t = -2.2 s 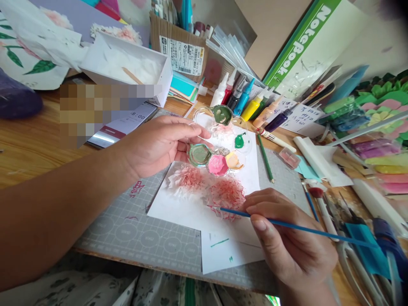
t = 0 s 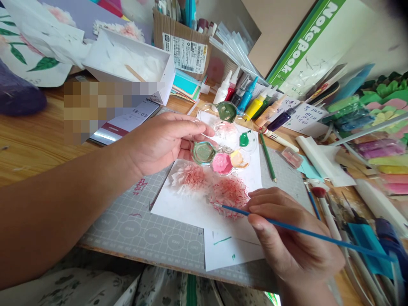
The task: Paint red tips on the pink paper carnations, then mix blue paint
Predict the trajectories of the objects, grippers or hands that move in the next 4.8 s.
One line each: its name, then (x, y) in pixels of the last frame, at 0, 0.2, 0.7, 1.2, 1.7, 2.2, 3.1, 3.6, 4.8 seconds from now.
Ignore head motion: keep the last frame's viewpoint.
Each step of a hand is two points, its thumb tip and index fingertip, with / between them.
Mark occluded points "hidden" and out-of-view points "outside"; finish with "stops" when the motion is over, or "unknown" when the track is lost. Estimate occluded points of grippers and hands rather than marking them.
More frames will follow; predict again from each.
blue paintbrush: (298, 229) (301, 232) (295, 229) (296, 227) (302, 230) (299, 231) (294, 230) (310, 223) (288, 217)
right hand: (248, 216)/(249, 217) (250, 218)/(253, 217) (248, 217)/(249, 218) (252, 220)/(245, 217) (256, 224)/(250, 222) (255, 223)/(248, 219) (256, 225)/(247, 223) (269, 216)/(262, 213) (254, 211)/(247, 209)

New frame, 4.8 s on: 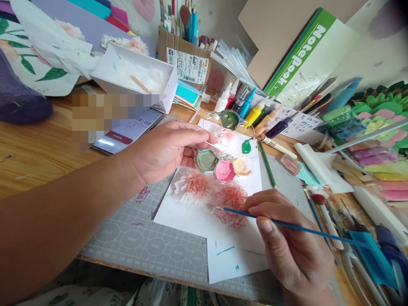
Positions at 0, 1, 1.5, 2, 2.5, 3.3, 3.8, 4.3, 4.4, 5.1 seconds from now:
blue paintbrush: (292, 226) (294, 223) (336, 196) (326, 157) (325, 159) (272, 172) (314, 155) (310, 158) (312, 158) (285, 166)
clear plastic paint palette: (224, 146) (223, 144) (220, 145) (221, 144) (220, 144) (215, 138) (218, 142) (218, 142) (219, 141) (215, 139)
left hand: (214, 136)/(218, 141) (212, 134)/(216, 140) (211, 137)/(212, 142) (207, 134)/(211, 139) (208, 133)/(210, 138) (204, 127)/(206, 135) (205, 134)/(208, 138) (205, 135)/(207, 139) (204, 134)/(208, 139) (205, 131)/(207, 136)
right hand: (257, 220)/(251, 219) (259, 218)/(253, 217) (353, 195)/(349, 196) (291, 163)/(287, 160) (314, 156)/(306, 161) (250, 180)/(246, 187) (310, 151)/(299, 157) (293, 159)/(284, 159) (294, 159)/(284, 159) (271, 169)/(265, 178)

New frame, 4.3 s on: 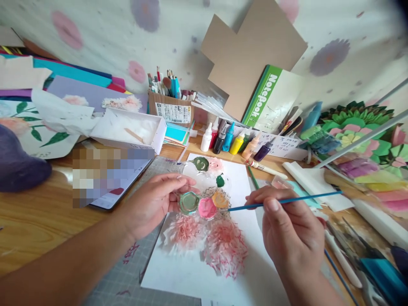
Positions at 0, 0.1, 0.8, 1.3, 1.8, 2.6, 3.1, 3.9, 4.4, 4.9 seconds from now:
blue paintbrush: (280, 201) (282, 202) (261, 211) (246, 219) (247, 220) (248, 223) (249, 231) (253, 241) (254, 244) (254, 234)
right hand: (268, 201)/(259, 203) (269, 202)/(259, 204) (249, 215)/(246, 225) (228, 225)/(232, 238) (230, 226)/(233, 242) (232, 231)/(231, 244) (229, 242)/(228, 257) (229, 252)/(231, 262) (230, 256)/(230, 264) (228, 246)/(226, 255)

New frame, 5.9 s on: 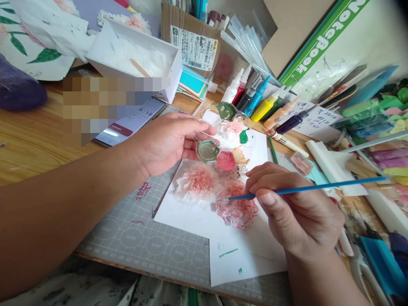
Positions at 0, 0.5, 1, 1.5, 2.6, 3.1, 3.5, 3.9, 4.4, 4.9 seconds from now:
blue paintbrush: (300, 190) (298, 188) (298, 186) (286, 187) (298, 184) (301, 184) (328, 175) (303, 174) (296, 177) (294, 179)
right hand: (254, 197)/(254, 202) (253, 195)/(251, 202) (254, 193)/(254, 199) (250, 193)/(253, 206) (259, 189)/(256, 198) (262, 190)/(259, 199) (292, 179)/(281, 187) (267, 179)/(264, 184) (262, 183)/(261, 191) (258, 183)/(260, 195)

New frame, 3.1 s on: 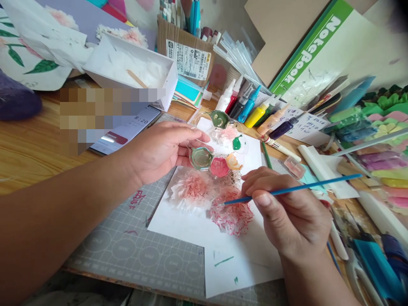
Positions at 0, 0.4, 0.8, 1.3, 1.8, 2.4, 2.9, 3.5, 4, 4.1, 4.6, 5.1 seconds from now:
blue paintbrush: (288, 190) (311, 182) (290, 180) (284, 184) (282, 185) (268, 190) (270, 194) (356, 177) (312, 174) (312, 173) (277, 187) (272, 184)
right hand: (253, 196)/(250, 205) (280, 185)/(270, 194) (258, 185)/(255, 191) (253, 190)/(252, 197) (249, 190)/(250, 202) (241, 197)/(254, 217) (242, 201)/(249, 218) (351, 171)/(332, 174) (283, 171)/(275, 173) (286, 171)/(278, 175) (259, 186)/(257, 197) (252, 189)/(250, 197)

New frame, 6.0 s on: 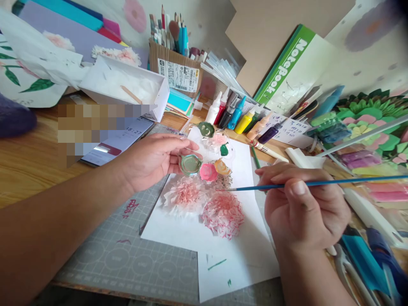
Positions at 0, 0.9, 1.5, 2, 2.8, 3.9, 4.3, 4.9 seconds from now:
blue paintbrush: (309, 184) (261, 195) (275, 186) (270, 183) (271, 179) (273, 180) (270, 179) (276, 168)
right hand: (292, 179)/(280, 184) (233, 203)/(232, 211) (251, 191)/(246, 196) (248, 187)/(245, 192) (248, 182)/(244, 189) (251, 183)/(247, 190) (247, 183)/(243, 190) (263, 174)/(255, 176)

